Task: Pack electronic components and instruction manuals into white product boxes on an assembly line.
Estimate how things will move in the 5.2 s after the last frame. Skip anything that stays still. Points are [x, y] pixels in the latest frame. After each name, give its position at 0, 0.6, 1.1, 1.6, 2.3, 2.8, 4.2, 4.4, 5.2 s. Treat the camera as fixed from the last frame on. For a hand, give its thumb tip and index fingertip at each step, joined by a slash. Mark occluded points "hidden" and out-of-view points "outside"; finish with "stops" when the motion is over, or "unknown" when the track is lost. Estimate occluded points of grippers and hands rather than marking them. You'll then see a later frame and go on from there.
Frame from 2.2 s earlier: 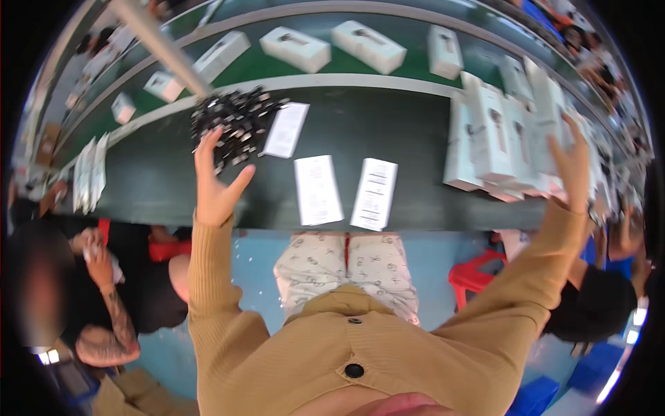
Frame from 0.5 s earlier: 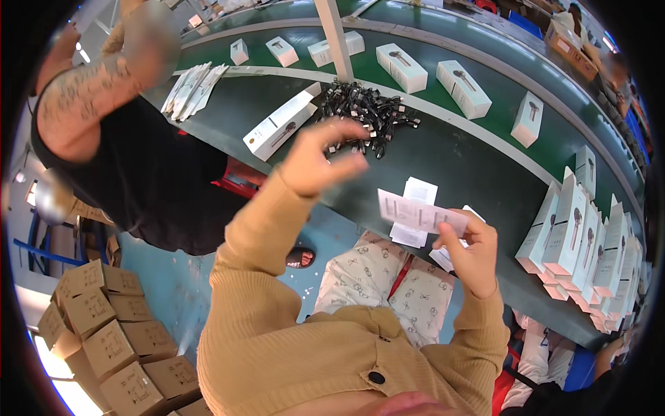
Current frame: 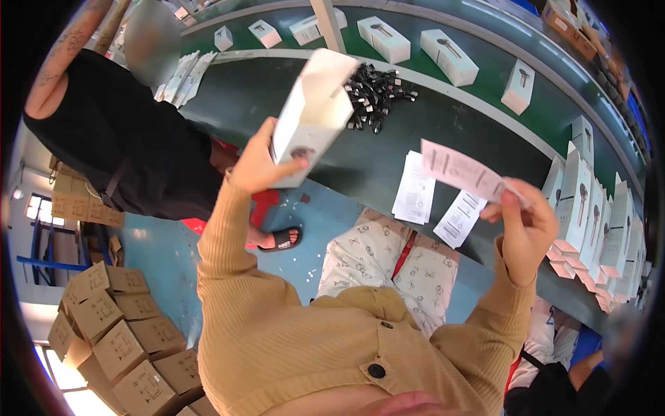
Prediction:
white product box: [314, 114] [361, 195] [358, 211] [389, 234] [584, 194] [567, 193] hidden hidden hidden
white product box: hidden hidden hidden hidden [320, 97] [277, 93] [377, 197] [394, 214] [377, 188]
white instruction leaflet: hidden hidden hidden hidden hidden [412, 185] [468, 163] [446, 187] [393, 165]
black USB cable: hidden hidden [415, 101] [401, 224] hidden hidden hidden hidden hidden
left hand: [307, 160]/[293, 132] [355, 248]/[342, 208] [365, 257]/[352, 220] [386, 264]/[375, 217] [447, 267]/[442, 178] [283, 111]/[264, 87] [370, 239]/[371, 188] [381, 256]/[385, 205] [373, 244]/[376, 196]
right hand: [501, 194]/[500, 183] [398, 175]/[399, 152] [425, 100]/[429, 98] [433, 227]/[433, 206] [572, 241]/[598, 215] [493, 222]/[505, 191] [517, 183]/[513, 170] [493, 188]/[483, 177] [412, 151]/[406, 146]

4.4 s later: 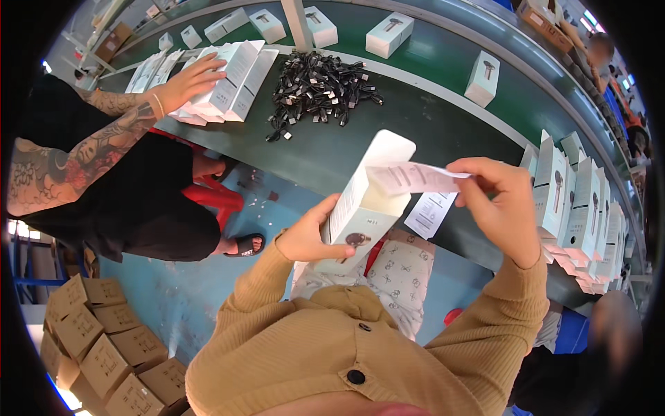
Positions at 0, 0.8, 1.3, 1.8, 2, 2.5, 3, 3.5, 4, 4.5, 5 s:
white product box: [364, 208] [344, 182] [328, 187] [337, 196] [362, 221] [492, 181] [574, 189] hidden hidden hidden hidden
white product box: hidden hidden hidden hidden hidden hidden hidden [230, 72] [244, 111] [360, 196] [390, 214]
white instruction leaflet: [418, 178] [361, 157] [330, 205] hidden hidden hidden hidden hidden hidden hidden hidden
white instruction leaflet: hidden hidden hidden hidden hidden hidden [385, 178] [385, 178] [393, 180] [480, 173] [422, 204]
black USB cable: hidden hidden hidden [378, 147] [350, 221] hidden hidden hidden hidden hidden hidden
left hand: [352, 252]/[354, 199] [344, 240]/[344, 190] [331, 248]/[331, 198] [335, 252]/[327, 199] [350, 265]/[348, 208] [422, 262]/[419, 177] [302, 179]/[285, 143] [239, 86]/[214, 64] [259, 145]/[230, 115] [325, 218]/[334, 180] [368, 255]/[366, 204]
right hand: [468, 177]/[456, 166] [381, 142]/[374, 137] [347, 116]/[368, 118] [391, 149]/[393, 138] [381, 232]/[378, 209] [468, 253]/[507, 208] [561, 199]/[577, 184] [384, 219]/[383, 198] [395, 210]/[397, 207] [505, 191]/[518, 179] [460, 209]/[453, 197]

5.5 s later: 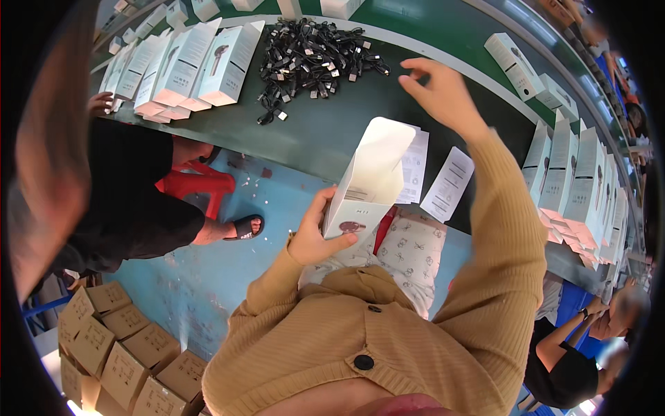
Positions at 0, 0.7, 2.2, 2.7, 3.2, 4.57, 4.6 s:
white product box: [366, 187] [366, 175] [620, 204] hidden hidden hidden hidden
left hand: [356, 240]/[346, 191] [359, 226]/[344, 180] [315, 185]/[301, 155] [334, 188]/[317, 158] [339, 224]/[319, 197] [304, 179]/[312, 145] [308, 183]/[314, 148]
right hand: [404, 82]/[409, 68] [462, 93]/[462, 84] [624, 225]/[630, 222] unknown

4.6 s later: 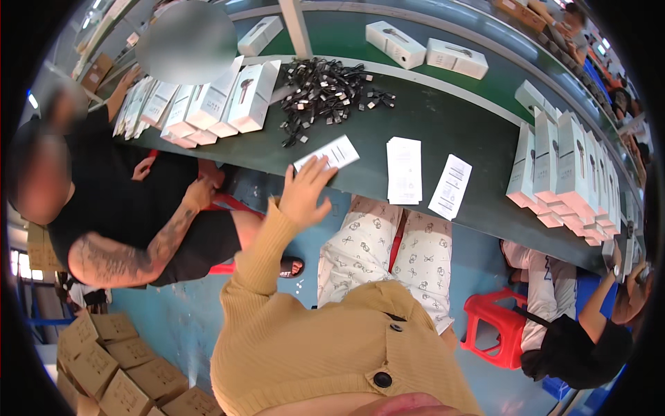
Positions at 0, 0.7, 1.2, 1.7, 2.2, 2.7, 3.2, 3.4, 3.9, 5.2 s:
white product box: [253, 97] [253, 97] [253, 97] [253, 97] [253, 97] [253, 97] [255, 99] [249, 99] [258, 118] [362, 197]
white instruction leaflet: [328, 156] [337, 170] [337, 170] [353, 155] [364, 167] [417, 161] [453, 163] stops
white instruction leaflet: [293, 113] [280, 107] [270, 103] [347, 166] [361, 170] [397, 169] [471, 166] [476, 157] [510, 165] [349, 193]
small white rounded object: hidden hidden hidden [408, 225] [214, 185] hidden hidden hidden hidden [135, 118]
left hand: [325, 199]/[330, 167] [265, 103]/[241, 87] [268, 116]/[269, 108] [338, 196]/[346, 179] [345, 194]/[354, 182] [382, 186]/[382, 166] [262, 99]/[241, 84] [260, 102]/[231, 83] [257, 121]/[235, 103] [365, 244]/[337, 195]
right hand: [434, 366]/[440, 364] [444, 337]/[449, 332] [450, 353]/[453, 346] [439, 243]/[434, 224] [237, 206]/[242, 171] [415, 174]/[415, 162] [473, 163]/[478, 165] [483, 159]/[487, 166] [512, 168]/[507, 165] [387, 107]/[396, 98]

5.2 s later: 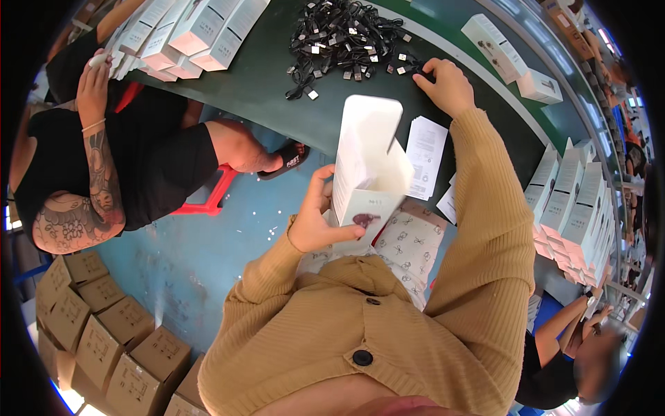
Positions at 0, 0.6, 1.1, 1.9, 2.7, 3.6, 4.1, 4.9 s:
white product box: [369, 177] [381, 216] [390, 236] [511, 192] hidden hidden hidden hidden
white product box: hidden hidden hidden hidden hidden [228, 11] [375, 143] [412, 200]
white instruction leaflet: hidden [427, 155] [427, 155] [427, 155] [427, 155] [425, 151] [456, 191] [498, 206]
black USB cable: [418, 71] [475, 149] [413, 245] hidden hidden hidden hidden hidden
left hand: [362, 232]/[340, 166] [361, 250]/[355, 194] [376, 256]/[381, 204] [501, 259]/[482, 172] [450, 207]/[460, 152] [216, 37]/[174, 19] [319, 194]/[340, 149] [377, 251]/[385, 187]
right hand: [418, 76]/[430, 69] [484, 159]/[487, 143] [433, 261]/[429, 246] [480, 265]/[530, 221] [614, 277]/[623, 275] [422, 191]/[421, 185] [475, 186]/[467, 188] [532, 212]/[540, 187]

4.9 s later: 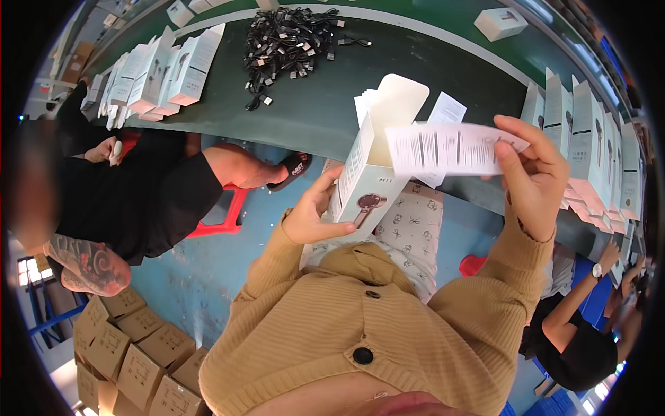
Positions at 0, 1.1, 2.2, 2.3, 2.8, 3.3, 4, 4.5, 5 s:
white product box: [374, 172] [326, 175] [505, 116] stops
white product box: [195, 68] [195, 68] [195, 68] [195, 68] [194, 68] [216, 84] [309, 134] [322, 141] [327, 144]
white instruction leaflet: [452, 150] [320, 184] hidden hidden hidden hidden hidden hidden hidden
white instruction leaflet: hidden hidden [383, 122] [383, 122] [383, 122] [393, 120] [401, 114] [405, 126] [397, 122]
left hand: [353, 229]/[351, 165] [336, 225]/[315, 174] [296, 138]/[266, 99] [232, 118]/[193, 98] [196, 82]/[172, 67] [218, 99]/[202, 85] [311, 189]/[298, 139] [320, 194]/[305, 141] [321, 202]/[308, 146]
right hand: [497, 145]/[498, 114] [389, 45]/[390, 40] [500, 140]/[517, 120] [491, 136]/[507, 116] [376, 163]/[370, 141] [393, 161]/[398, 154] [418, 141]/[418, 133] [396, 163]/[398, 159] [395, 161]/[413, 159]

